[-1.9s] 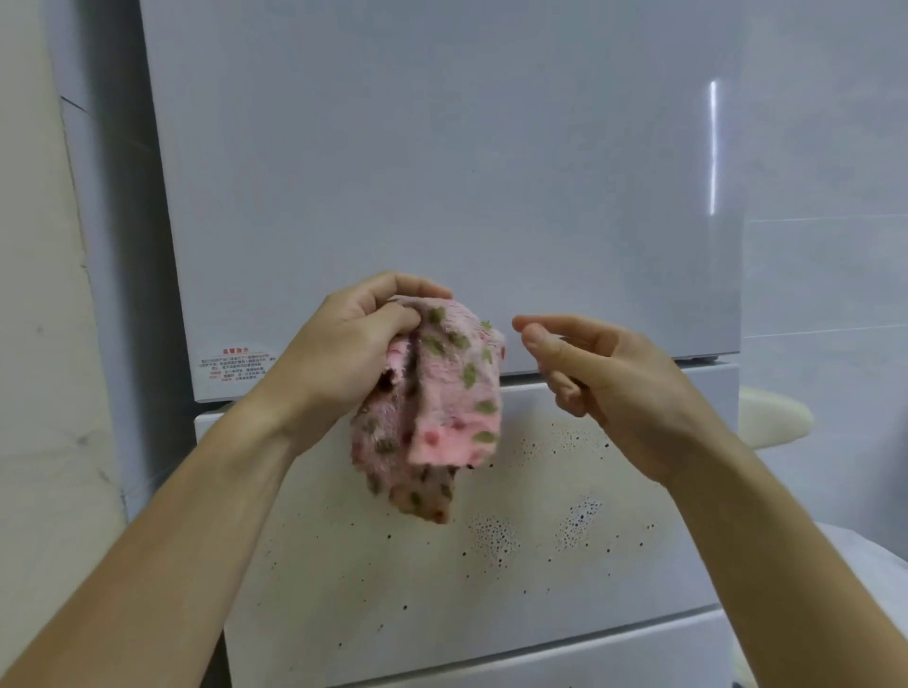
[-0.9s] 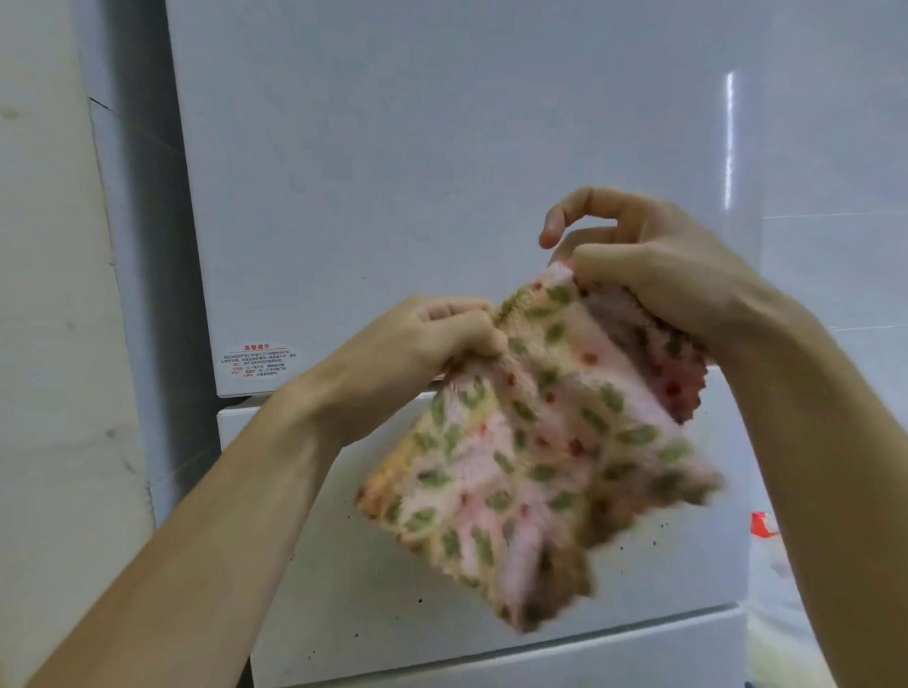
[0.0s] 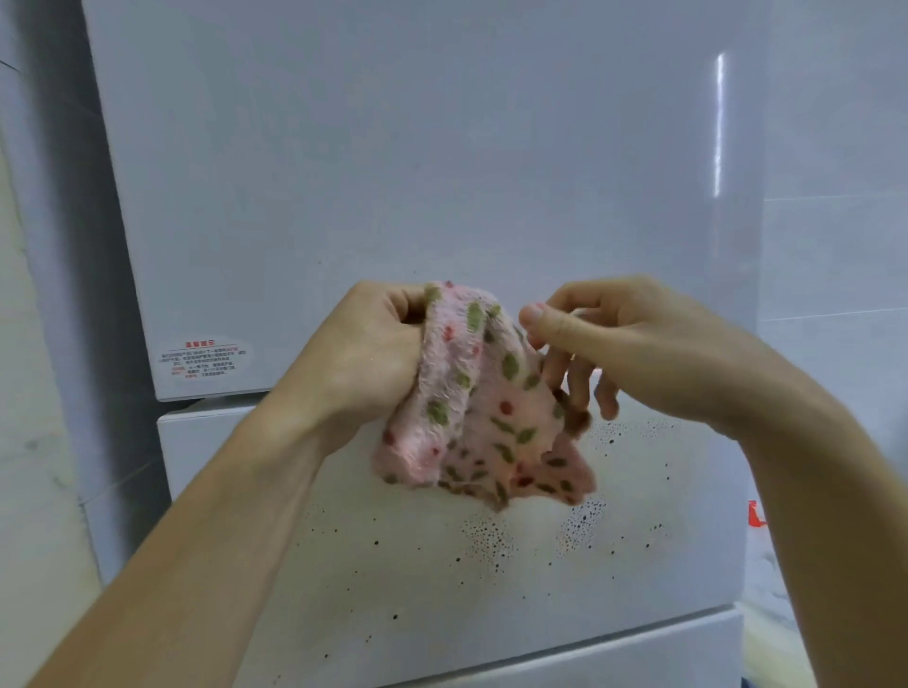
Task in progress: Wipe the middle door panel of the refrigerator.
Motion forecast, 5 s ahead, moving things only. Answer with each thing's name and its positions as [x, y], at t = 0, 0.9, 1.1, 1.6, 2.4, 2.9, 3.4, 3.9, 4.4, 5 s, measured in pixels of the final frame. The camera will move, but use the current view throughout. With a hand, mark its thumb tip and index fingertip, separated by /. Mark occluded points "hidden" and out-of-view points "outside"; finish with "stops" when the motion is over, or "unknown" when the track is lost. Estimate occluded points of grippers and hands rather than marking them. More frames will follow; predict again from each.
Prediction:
pink floral cleaning cloth: [482, 404] [480, 420] [511, 420] [429, 326] [420, 251] [394, 178] [404, 17] [427, 43] outside outside
left hand: [475, 332]/[494, 336] [404, 292]/[437, 346] [461, 332]/[457, 321] [389, 246]/[488, 272] [392, 270]/[418, 228] [250, 166]/[244, 101] outside outside outside outside
right hand: [515, 308]/[534, 367] [478, 332]/[481, 341] [491, 329]/[497, 341] [506, 258]/[470, 239] [402, 320]/[431, 246] [351, 186]/[422, 89] [372, 41]/outside [414, 77]/outside outside outside

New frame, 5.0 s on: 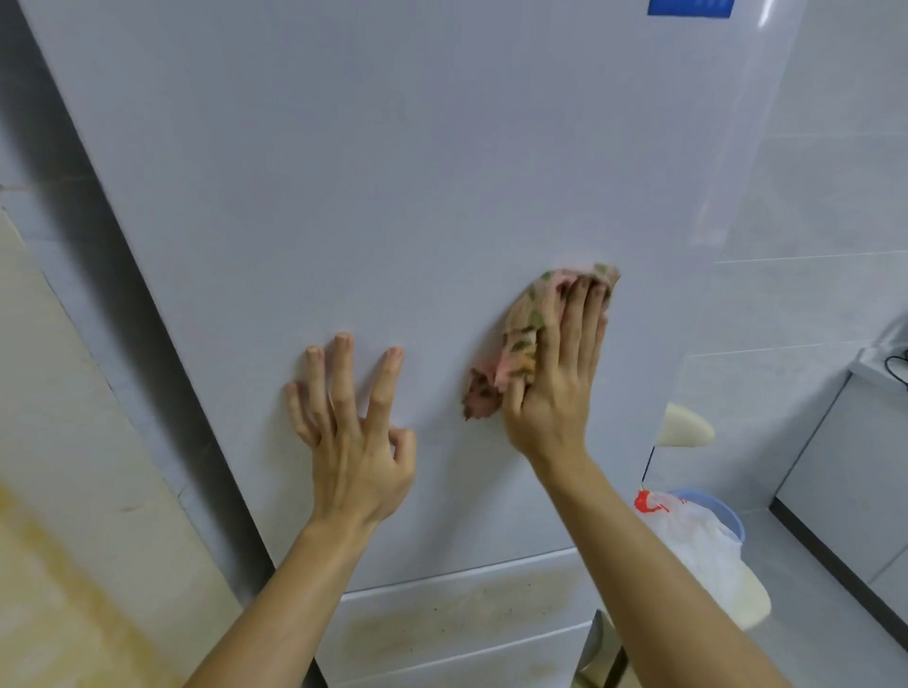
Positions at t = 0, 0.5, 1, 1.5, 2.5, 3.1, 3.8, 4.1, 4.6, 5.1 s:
pink floral cleaning cloth: [536, 329] [532, 349] [559, 412] [603, 408] [638, 313] [592, 306] [413, 357] [320, 435] [268, 335] [335, 454]
left hand: [383, 422]/[385, 348] [399, 422]/[388, 343] [409, 413]/[391, 342] [425, 420]/[400, 358] [426, 430]/[401, 372] [410, 435]/[389, 379] [305, 441]/[278, 391] [266, 461]/[230, 405] [224, 454]/[185, 391] [274, 456]/[237, 404]
right hand: [527, 357]/[555, 301] [528, 354]/[534, 302] [564, 415]/[566, 363] [593, 414]/[630, 368] [639, 321]/[673, 273] [578, 325]/[619, 273] [390, 380]/[389, 322] [320, 455]/[289, 421] [272, 364]/[241, 314] [358, 457]/[321, 434]

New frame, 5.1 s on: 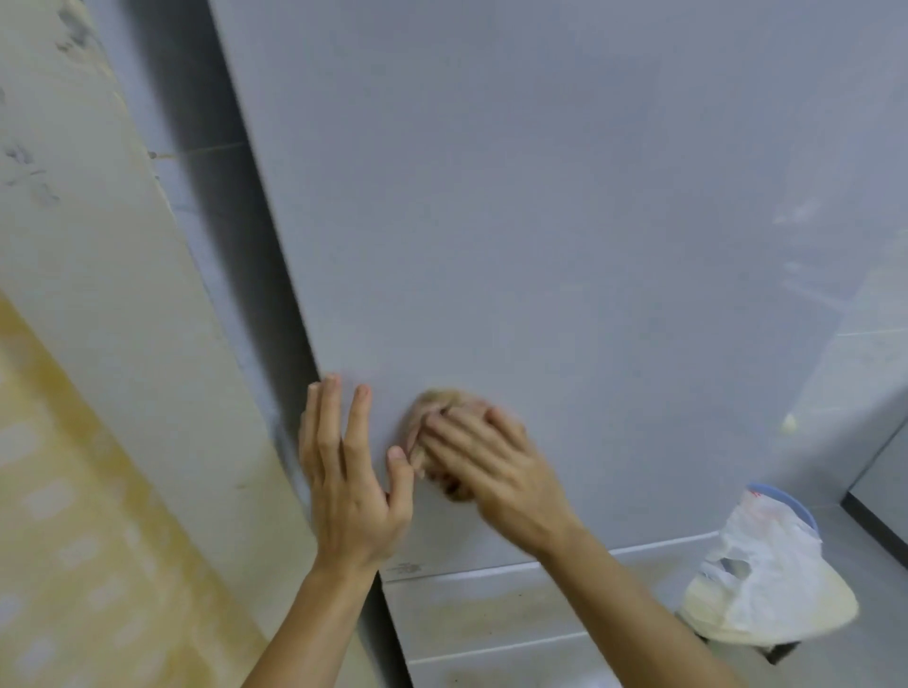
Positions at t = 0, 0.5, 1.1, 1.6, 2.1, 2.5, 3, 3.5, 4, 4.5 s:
pink floral cleaning cloth: [447, 437] [586, 459] [709, 423] [651, 436] [703, 476] [641, 491] [609, 479] [465, 554] [485, 569] [680, 526]
left hand: [389, 438]/[355, 385] [513, 416]/[501, 364] [530, 430]/[518, 383] [523, 475]/[514, 431] [499, 536]/[486, 495] [489, 541]/[478, 504] [442, 552]/[425, 520] [408, 577]/[390, 542] [422, 572]/[406, 549] [443, 568]/[429, 544]
right hand: [469, 441]/[433, 416] [612, 465]/[571, 442] [711, 455]/[713, 401] [633, 452]/[655, 408] [679, 490]/[703, 452] [657, 505]/[689, 479] [571, 484]/[595, 449] [469, 562]/[461, 542] [489, 575]/[486, 546] [652, 529]/[680, 502]

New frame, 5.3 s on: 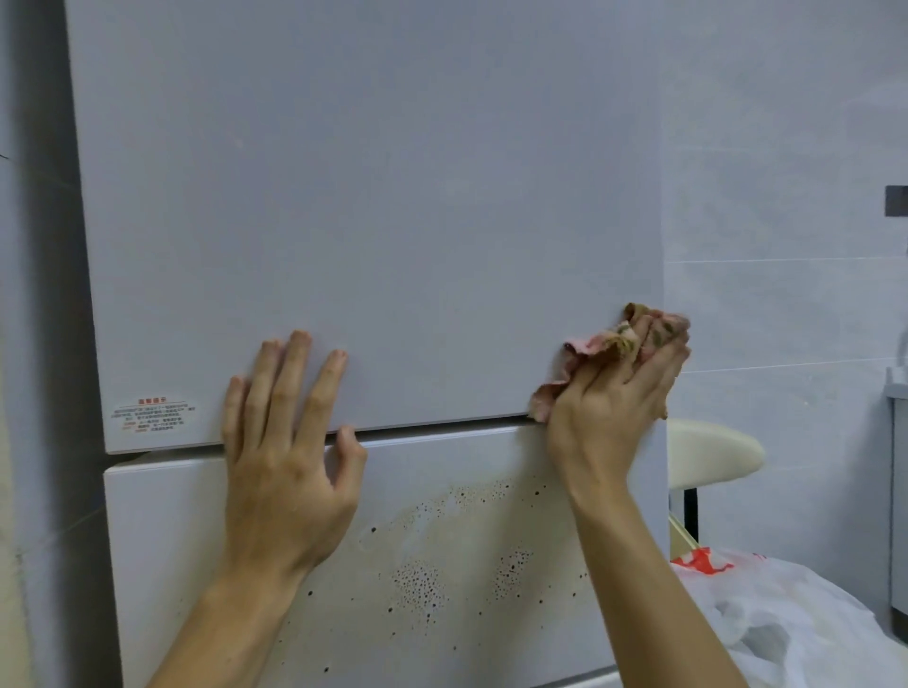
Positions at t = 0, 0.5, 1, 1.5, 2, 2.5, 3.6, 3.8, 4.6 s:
pink floral cleaning cloth: [613, 357] [522, 348] [344, 354] [583, 346] [279, 449] [198, 544] outside [199, 592] [250, 517]
left hand: [339, 425]/[327, 349] [328, 431]/[316, 350] [300, 436]/[259, 344] [295, 432]/[279, 349] [159, 516]/[140, 450] [97, 559]/[67, 485] [93, 612]/[91, 538] [74, 623]/[80, 543] [146, 636]/[122, 558]
right hand: [589, 352]/[631, 325] [514, 368]/[519, 310] [350, 379]/[335, 314] [573, 349]/[606, 305] [254, 480]/[260, 425] [202, 577]/[183, 528] outside/[167, 662] [194, 623]/[182, 556] [236, 558]/[242, 489]

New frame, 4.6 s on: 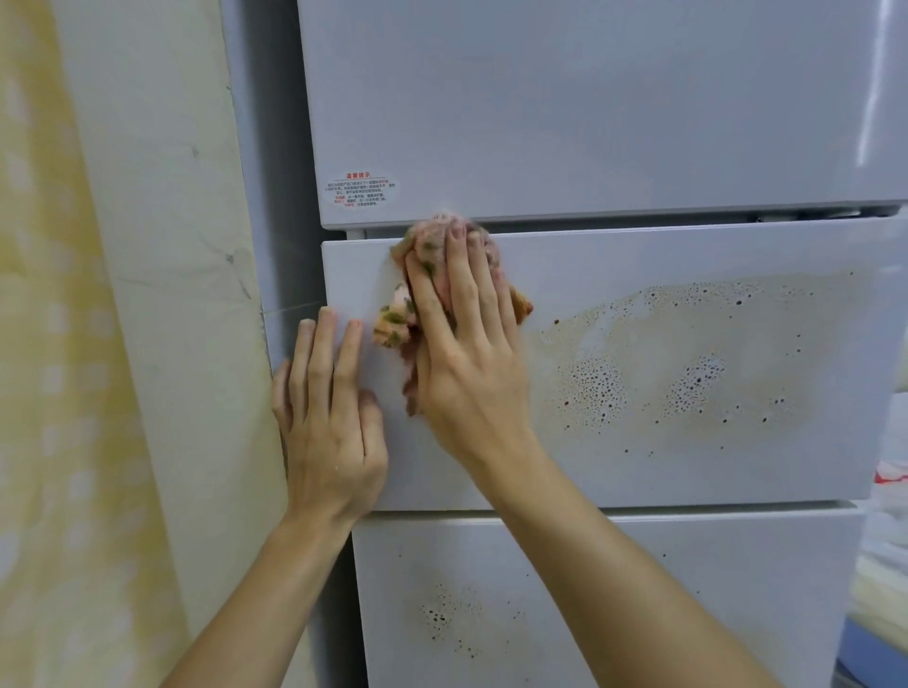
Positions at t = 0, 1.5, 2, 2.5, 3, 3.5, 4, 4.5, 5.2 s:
pink floral cleaning cloth: [443, 295] [558, 280] [563, 464] [590, 349] [634, 331] [626, 445] [702, 298] [771, 331] [766, 388]
left hand: [357, 393]/[339, 321] [441, 380]/[440, 305] [449, 383]/[446, 312] [463, 394]/[454, 323] [475, 401]/[467, 336] [511, 394]/[508, 322] [529, 403]/[508, 324] [532, 402]/[509, 323] [541, 405]/[544, 327]
right hand: [430, 332]/[436, 267] [553, 281]/[571, 214] [551, 480]/[555, 412] [579, 371]/[613, 306] [628, 339]/[650, 270] [622, 461]/[624, 407] [691, 338]/[703, 280] [756, 349]/[778, 286] [752, 392]/[758, 345]

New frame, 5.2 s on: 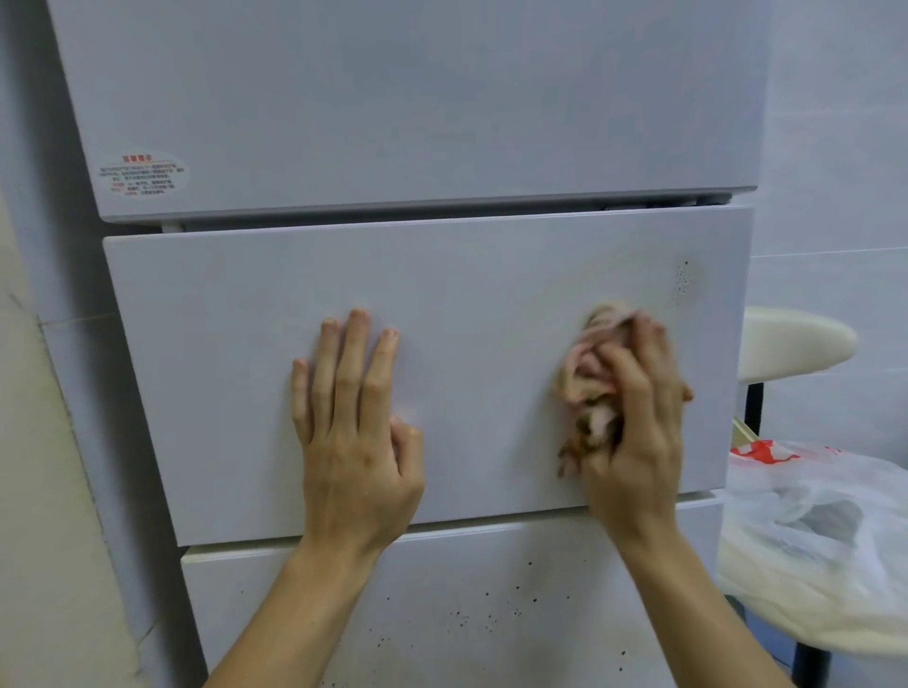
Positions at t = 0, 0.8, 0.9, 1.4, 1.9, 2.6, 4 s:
pink floral cleaning cloth: [613, 383] [690, 347] [690, 299] [657, 435] [634, 285] [716, 287] [613, 295]
left hand: [386, 413]/[377, 328] [442, 396]/[439, 321] [441, 395]/[441, 320] [480, 394]/[484, 321] [456, 386]/[463, 315] [459, 383]/[464, 316] [337, 384]/[339, 316]
right hand: [601, 388]/[604, 339] [665, 355]/[712, 301] [676, 322]/[719, 259] [639, 440]/[669, 375] [608, 303]/[651, 240] [709, 308]/[769, 243] [573, 305]/[611, 253]

